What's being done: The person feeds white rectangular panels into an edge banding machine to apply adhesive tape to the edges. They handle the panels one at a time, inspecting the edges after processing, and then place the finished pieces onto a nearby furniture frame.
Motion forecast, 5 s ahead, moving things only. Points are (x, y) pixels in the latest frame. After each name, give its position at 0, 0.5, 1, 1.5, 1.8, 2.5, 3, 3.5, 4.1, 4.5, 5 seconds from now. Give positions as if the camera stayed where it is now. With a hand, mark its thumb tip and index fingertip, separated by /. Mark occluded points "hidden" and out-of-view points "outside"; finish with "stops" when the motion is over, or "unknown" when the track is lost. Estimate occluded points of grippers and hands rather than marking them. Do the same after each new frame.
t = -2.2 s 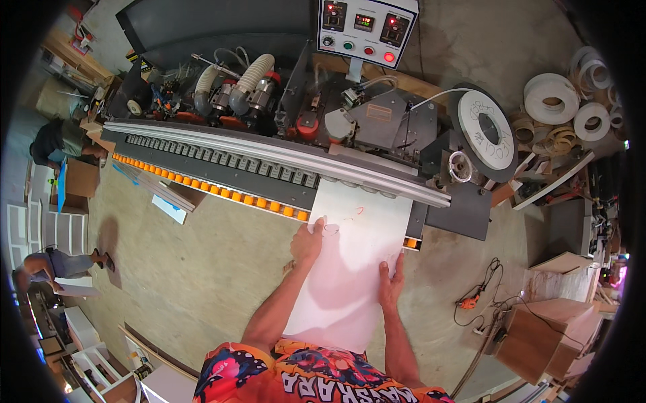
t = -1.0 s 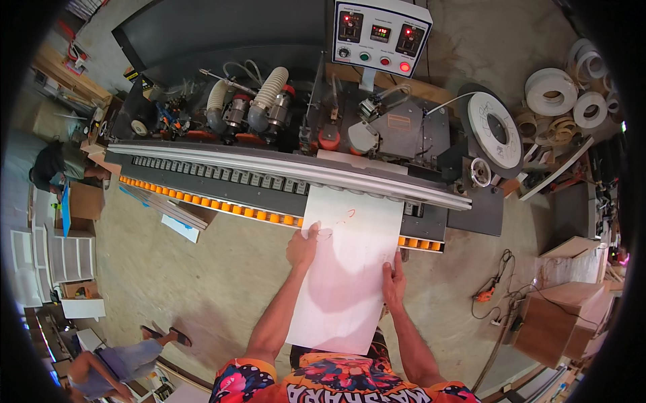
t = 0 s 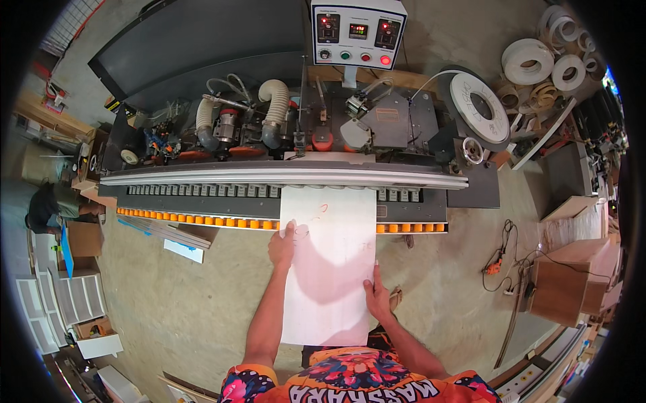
white rectangular panel with red mark: (328, 251) (317, 251) (305, 249) (289, 248) (275, 247) (257, 247) (247, 247) (234, 248) (221, 245) (214, 245) (204, 242)
left hand: (291, 224)/(283, 233) (279, 222)/(274, 232) (266, 219)/(264, 233) (250, 224)/(240, 234) (236, 257)/(217, 266) (257, 334)/(266, 331) (248, 326)/(256, 325) (246, 319)/(248, 317) (231, 315)/(234, 314) (225, 313)/(226, 312) (224, 313)/(224, 313)
right hand: (365, 282)/(378, 264) (355, 281)/(364, 266) (344, 277)/(353, 262) (323, 278)/(335, 256) (312, 271)/(324, 244) (297, 261)/(307, 229) (284, 264)/(294, 231) (276, 270)/(281, 240) (291, 274)/(290, 255) (293, 278)/(292, 262) (294, 277)/(294, 262)

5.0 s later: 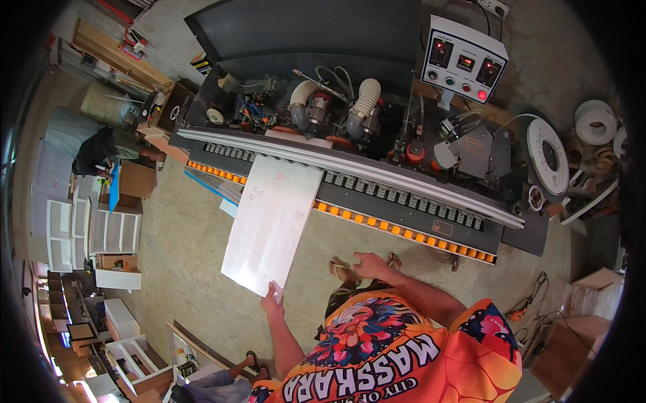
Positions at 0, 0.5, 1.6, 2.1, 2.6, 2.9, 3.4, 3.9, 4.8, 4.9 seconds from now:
white rectangular panel with red mark: (273, 214) (262, 209) (244, 203) (239, 199) (235, 197) (233, 198) (231, 201) (226, 199) (214, 195) (214, 194)
left hand: (272, 283)/(270, 283) (268, 281)/(266, 281) (248, 270)/(248, 271) (241, 267)/(242, 268) (230, 261)/(234, 262) (217, 257)/(225, 258) (210, 255)/(220, 257) (203, 251)/(215, 254) (189, 247)/(203, 250) (189, 246)/(203, 249)

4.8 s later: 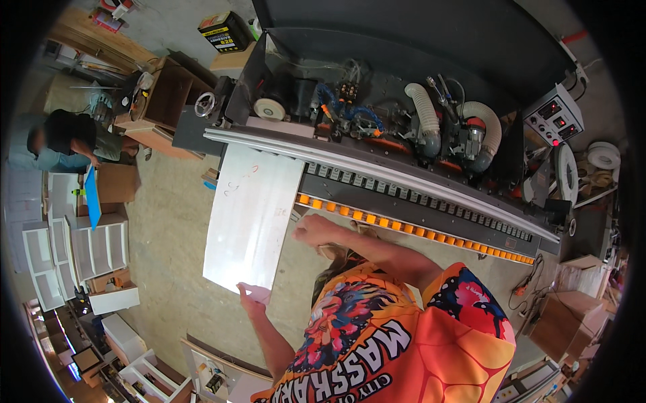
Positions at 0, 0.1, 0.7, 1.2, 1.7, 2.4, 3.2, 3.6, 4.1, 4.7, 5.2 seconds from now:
white rectangular panel with red mark: (251, 209) (252, 208) (239, 203) (230, 198) (222, 193) (219, 189) (207, 187) (200, 193) (207, 199) (140, 230) (115, 261)
left hand: (235, 284)/(249, 280) (234, 282)/(248, 279) (225, 276)/(237, 273) (216, 270)/(228, 269) (209, 266)/(222, 268) (205, 264)/(215, 264) (197, 259)/(208, 260) (203, 272)/(211, 268) (207, 273)/(211, 272) (169, 302)/(171, 292) (171, 318)/(172, 306)
right hand: (294, 234)/(301, 236) (296, 220)/(298, 222) (344, 136)/(338, 136) (342, 136)/(344, 131) (338, 135)/(344, 127) (347, 135)/(345, 128) (253, 156)/(248, 146) (202, 136)/(212, 112) (210, 111)/(224, 95) (104, 189)/(108, 182) (63, 251)/(60, 242)

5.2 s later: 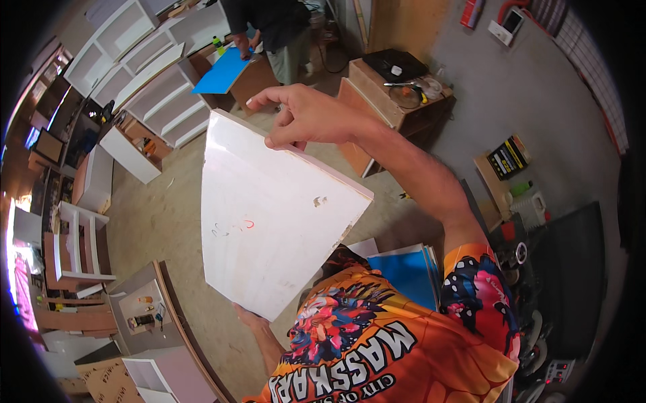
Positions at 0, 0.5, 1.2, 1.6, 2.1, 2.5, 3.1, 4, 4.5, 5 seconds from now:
white rectangular panel with red mark: (271, 217) (220, 172) (184, 171) (174, 163) (181, 167) (183, 163) (203, 171) (215, 175) (196, 172) (185, 165)
left hand: (234, 302)/(241, 288) (221, 270)/(227, 258) (184, 250)/(182, 234) (179, 240)/(179, 225) (174, 252)/(177, 243) (174, 251)/(178, 239) (186, 259)/(191, 248) (195, 262)/(199, 249) (180, 256)/(185, 244) (166, 230)/(175, 226)
right hand: (273, 145)/(257, 110) (196, 96)/(190, 86) (172, 97)/(162, 82) (156, 101)/(151, 87) (139, 101)/(138, 92) (144, 99)/(146, 95) (166, 101)/(169, 97) (185, 102)/(188, 96) (178, 101)/(182, 98) (191, 113)/(198, 109)

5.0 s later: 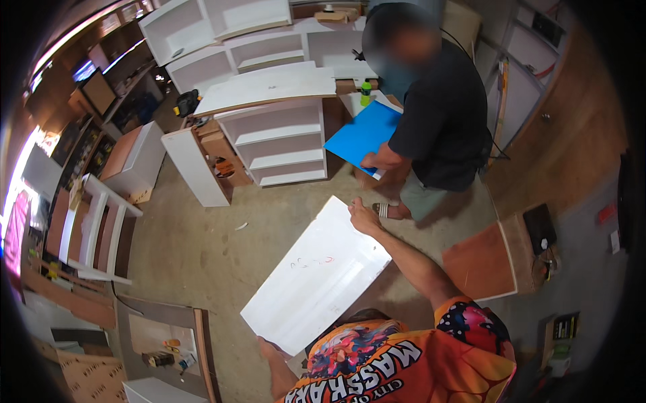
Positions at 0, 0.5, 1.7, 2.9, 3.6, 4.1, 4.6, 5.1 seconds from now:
white rectangular panel with red mark: (315, 274) (299, 230) (289, 166) (296, 163) (298, 161) (299, 160) (289, 174) (274, 193)
left hand: (257, 333)/(266, 326) (231, 282)/(241, 279) (223, 227)/(226, 237) (225, 208)/(227, 215) (251, 261)/(258, 272) (252, 254)/(263, 265) (269, 261)/(280, 267) (289, 280)/(298, 280)
right hand: (350, 209)/(356, 203) (326, 187)/(330, 188) (288, 162)/(292, 160) (299, 161)/(297, 162) unknown

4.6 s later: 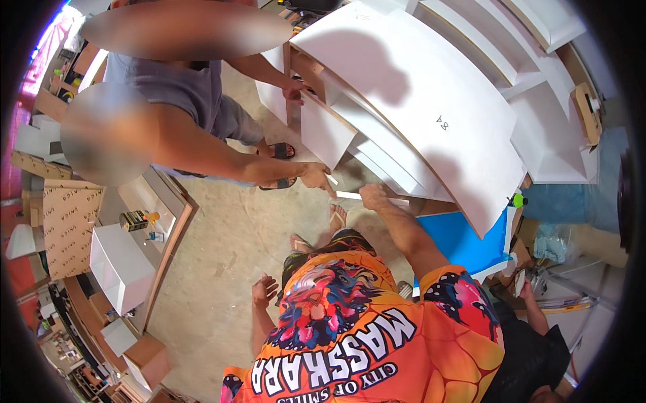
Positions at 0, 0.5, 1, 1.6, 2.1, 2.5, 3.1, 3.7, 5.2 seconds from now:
white rectangular panel with red mark: (358, 198) (326, 200) (308, 203) (297, 210) (299, 210) (286, 214) (311, 199) (329, 192) (309, 211)
left hand: (265, 273)/(272, 277) (270, 295)/(278, 295) (277, 299)/(283, 301) (266, 293)/(272, 292) (282, 297)/(289, 299) (267, 293)/(273, 291) (244, 253)/(245, 259) (277, 301)/(279, 300) (272, 249)/(257, 233)
right hand: (368, 200)/(366, 198) (343, 198)/(341, 195) (326, 195)/(322, 183) (312, 200)/(311, 187) (308, 199)/(308, 186) (302, 204)/(301, 198) (322, 203)/(321, 201) (340, 199)/(340, 195) (322, 208)/(322, 206)

